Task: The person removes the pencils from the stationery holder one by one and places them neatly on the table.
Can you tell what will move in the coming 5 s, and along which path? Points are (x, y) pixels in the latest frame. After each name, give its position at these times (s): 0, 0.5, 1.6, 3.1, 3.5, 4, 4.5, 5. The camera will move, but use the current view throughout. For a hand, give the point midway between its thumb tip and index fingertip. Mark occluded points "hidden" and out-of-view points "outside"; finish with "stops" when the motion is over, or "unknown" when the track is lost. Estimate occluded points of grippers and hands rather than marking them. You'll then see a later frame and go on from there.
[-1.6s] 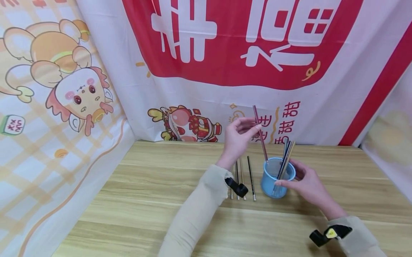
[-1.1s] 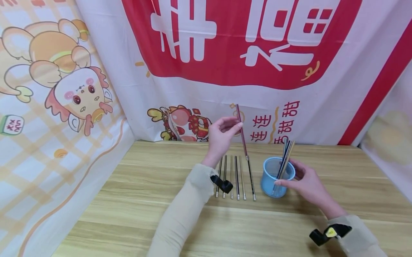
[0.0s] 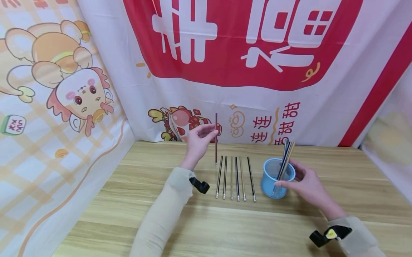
red pencil: (216, 140) (212, 151) (212, 171) (213, 175) stops
left hand: (213, 128) (210, 138) (211, 159) (212, 159) (223, 148) (253, 148) (274, 154) (280, 157)

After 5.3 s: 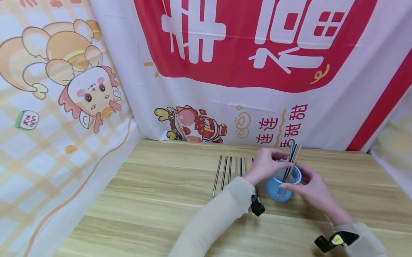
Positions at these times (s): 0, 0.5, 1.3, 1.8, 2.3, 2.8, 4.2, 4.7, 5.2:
dark blue pencil: (288, 168) (289, 167) (284, 157) (252, 136) (216, 144) (210, 162) (211, 175) stops
left hand: (288, 159) (289, 159) (282, 145) (249, 125) (215, 131) (209, 148) (211, 162) (222, 145) (264, 145)

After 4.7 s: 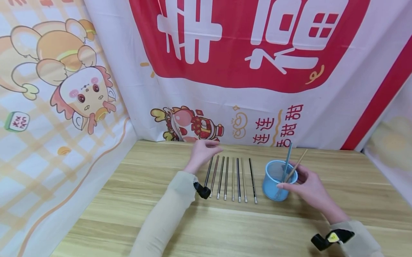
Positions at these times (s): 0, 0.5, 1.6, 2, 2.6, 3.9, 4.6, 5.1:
teal pencil: (286, 167) (286, 167) (283, 166) (282, 163) (278, 155) (235, 133) (203, 150) (200, 165)
left hand: (219, 146) (261, 145) (282, 157) (282, 153) (276, 144) (231, 123) (201, 138) (200, 152)

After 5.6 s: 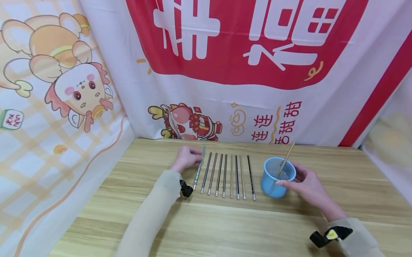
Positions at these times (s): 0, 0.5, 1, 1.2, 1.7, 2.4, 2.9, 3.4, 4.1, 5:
tan wooden pencil: (284, 163) (284, 163) (284, 163) (284, 163) (284, 163) (284, 163) (284, 163) (285, 163) (281, 159) (274, 144)
left hand: (200, 156) (200, 160) (201, 160) (201, 157) (221, 141) (269, 151) (281, 155) (285, 156) (283, 151) (272, 128)

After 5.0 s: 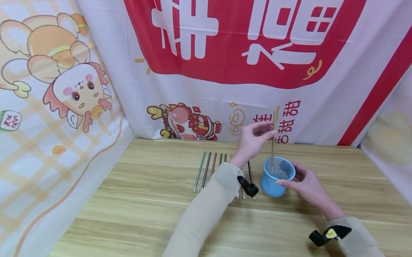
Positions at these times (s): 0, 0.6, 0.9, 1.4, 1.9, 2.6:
tan wooden pencil: (273, 143) (244, 130) (226, 135) (200, 147) (192, 165) (193, 170)
left hand: (271, 127) (240, 117) (222, 121) (200, 134) (194, 151) (195, 158)

